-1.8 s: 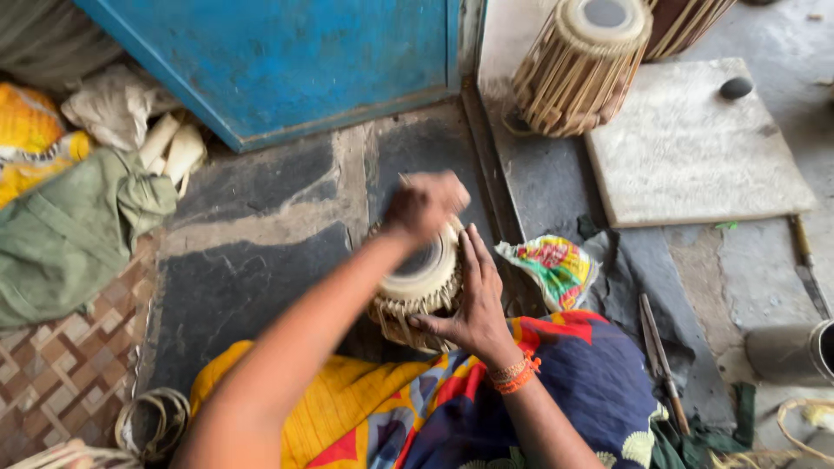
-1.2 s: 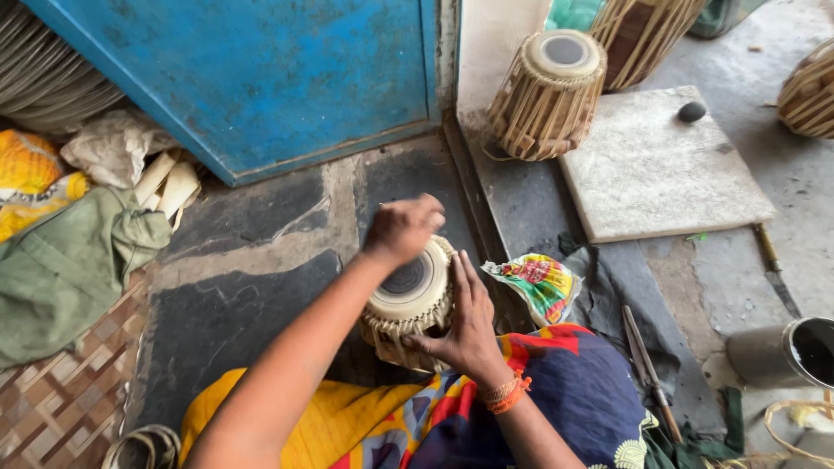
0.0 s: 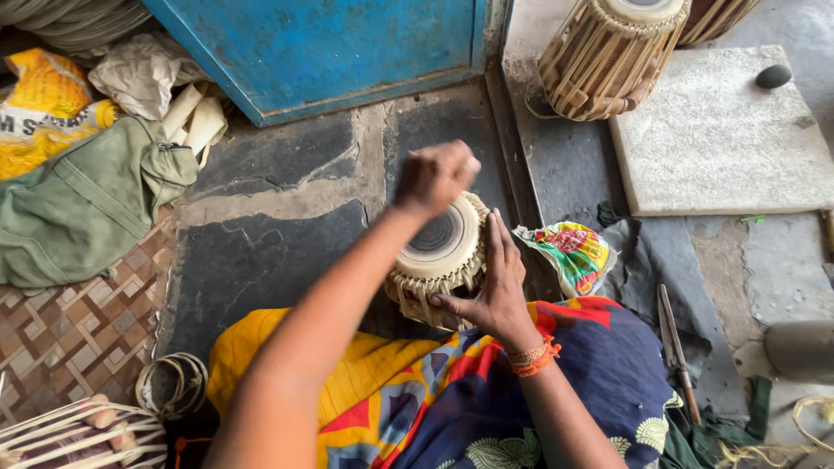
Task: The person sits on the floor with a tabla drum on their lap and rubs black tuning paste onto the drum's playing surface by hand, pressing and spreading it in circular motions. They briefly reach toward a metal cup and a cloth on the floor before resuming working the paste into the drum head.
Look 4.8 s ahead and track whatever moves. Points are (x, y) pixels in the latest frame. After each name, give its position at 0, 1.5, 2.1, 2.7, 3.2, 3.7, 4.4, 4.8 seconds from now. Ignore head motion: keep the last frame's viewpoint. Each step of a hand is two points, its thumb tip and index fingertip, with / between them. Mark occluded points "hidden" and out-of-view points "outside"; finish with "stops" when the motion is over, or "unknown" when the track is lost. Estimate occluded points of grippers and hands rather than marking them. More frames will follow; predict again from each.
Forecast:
small tabla drum with black centre: (435, 250) (437, 248) (438, 249) (435, 249) (441, 250) (446, 252) (455, 260) (469, 278)
left hand: (487, 178)/(478, 178) (505, 192)/(499, 192) (494, 183)/(488, 179) (513, 200)/(492, 197) (502, 186)/(489, 187) (532, 223)/(525, 216) (527, 195)/(526, 193) (529, 223)/(531, 213)
right hand: (435, 297)/(495, 214) (440, 302)/(501, 221) (438, 304)/(501, 222) (440, 303)/(493, 223) (440, 299)/(501, 218) (452, 316)/(506, 244) (455, 309)/(522, 235) (464, 334)/(529, 259)

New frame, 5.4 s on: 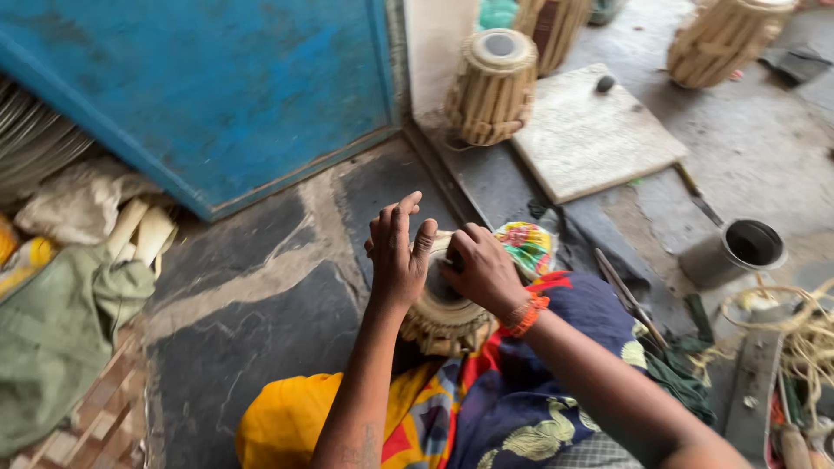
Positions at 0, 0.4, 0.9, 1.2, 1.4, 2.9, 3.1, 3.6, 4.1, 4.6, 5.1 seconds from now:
small tabla drum with black centre: (446, 294) (461, 289) (468, 293) (482, 281) (490, 281) stops
left hand: (433, 231)/(417, 203) (412, 261)/(415, 244) (426, 278)/(418, 254) (481, 322)/(438, 261) (507, 332)/(450, 256) (506, 319)/(445, 254) stops
right hand: (441, 269)/(456, 253) (438, 275)/(445, 265) (450, 244)/(464, 244) (457, 229)/(474, 228) (451, 252)/(469, 242) (468, 254)/(473, 236) (477, 241)/(484, 230) (468, 263)/(470, 244) (475, 245)/(478, 230) (465, 260)/(472, 239) (467, 249)/(468, 234)

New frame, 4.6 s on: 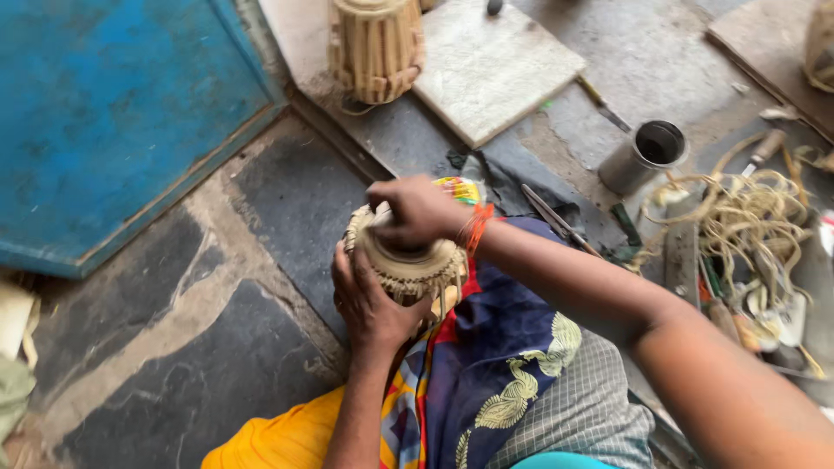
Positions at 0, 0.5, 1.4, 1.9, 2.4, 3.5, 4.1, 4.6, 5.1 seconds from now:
left hand: (433, 290)/(356, 241) (436, 287)/(357, 241) (441, 288)/(358, 237) (443, 280)/(353, 234) (440, 282)/(354, 235) (442, 278)/(351, 230) (434, 277)/(347, 229) stops
right hand: (376, 242)/(378, 216) (374, 230)/(371, 213) (375, 237)/(384, 219) (384, 218)/(384, 195) (382, 228)/(386, 206) (351, 214)/(353, 201) (360, 215)/(350, 190) (359, 202)/(343, 183) (363, 212)/(351, 197)

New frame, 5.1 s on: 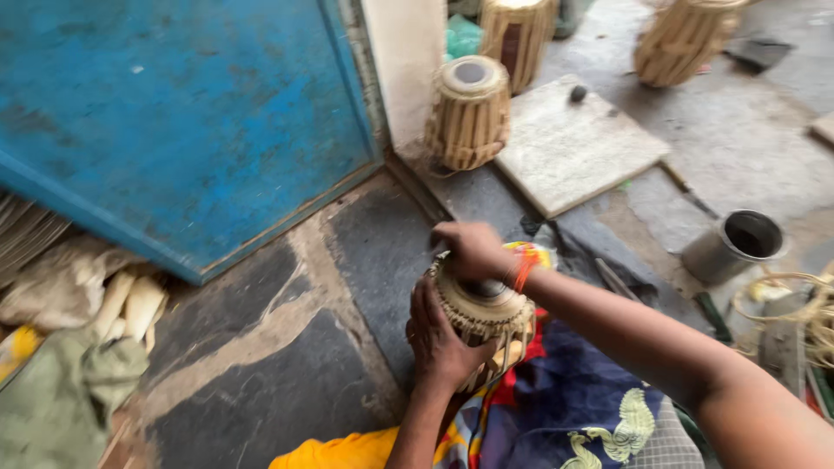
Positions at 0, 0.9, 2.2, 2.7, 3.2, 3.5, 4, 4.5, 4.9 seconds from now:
right hand: (445, 266)/(435, 251) (432, 250)/(442, 240) (447, 256)/(447, 249) (443, 263)/(444, 251) (435, 255)/(437, 247) (433, 274)/(441, 255) (431, 254)/(444, 245) (429, 274)/(439, 261) (455, 292)/(464, 276)

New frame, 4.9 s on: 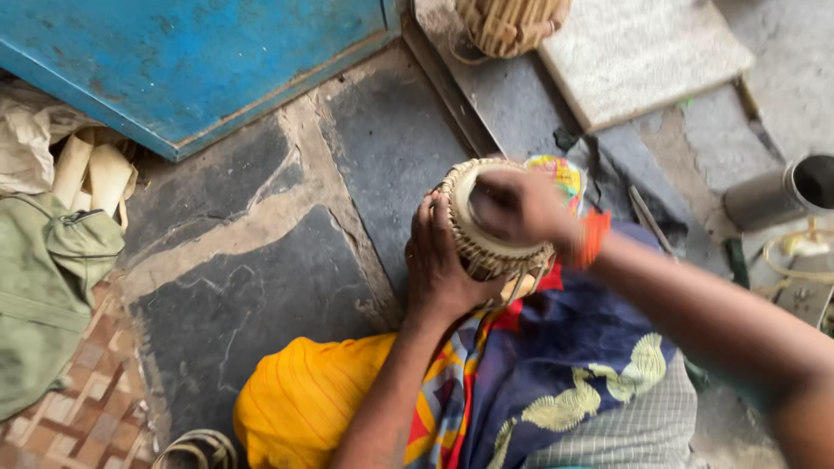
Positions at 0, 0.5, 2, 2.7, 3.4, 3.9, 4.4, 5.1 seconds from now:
small tabla drum with black centre: (493, 221) (492, 228) (461, 257) (472, 249) (511, 245) stops
smooth black polishing stone: hidden hidden hidden (523, 399) (525, 364) stops
left hand: (514, 276)/(441, 194) (485, 284)/(446, 226) (469, 320)/(395, 259) (471, 317)/(408, 234) (516, 320)/(455, 226) (516, 291)/(478, 226) (552, 286)/(512, 224) (578, 288)/(533, 212)
right hand: (476, 199)/(489, 181) (449, 208)/(454, 188) (551, 196)/(554, 208) (522, 414)/(497, 391) (548, 211)/(532, 189) (544, 212)/(529, 189) (545, 213)/(529, 189) (553, 209)/(530, 192)

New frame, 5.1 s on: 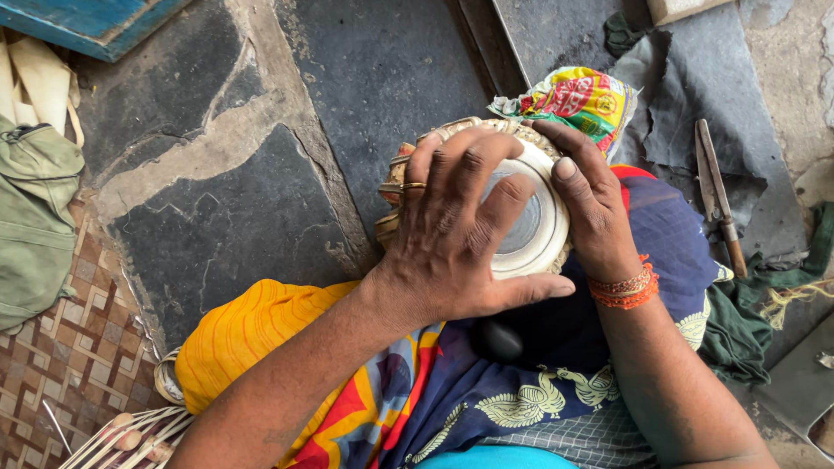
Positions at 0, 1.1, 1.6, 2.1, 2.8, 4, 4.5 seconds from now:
small tabla drum with black centre: (495, 214) (464, 223) (433, 220) (433, 221) (430, 233) (423, 227) (423, 226)
long metal blade tool with wooden handle: (718, 198) (718, 198) (718, 198) (718, 198) (713, 182) hidden hidden
left hand: (565, 290)/(523, 174) (469, 203)/(416, 146) (333, 190)/(356, 143) (334, 196)/(360, 148) (361, 209)/(356, 175) (357, 208)/(346, 173) (356, 207)/(345, 172)
right hand: (560, 164)/(538, 126) (526, 192)/(525, 138) (439, 335)/(437, 231) (456, 283)/(449, 197) (705, 219)/(727, 198) (701, 169)/(739, 129) outside

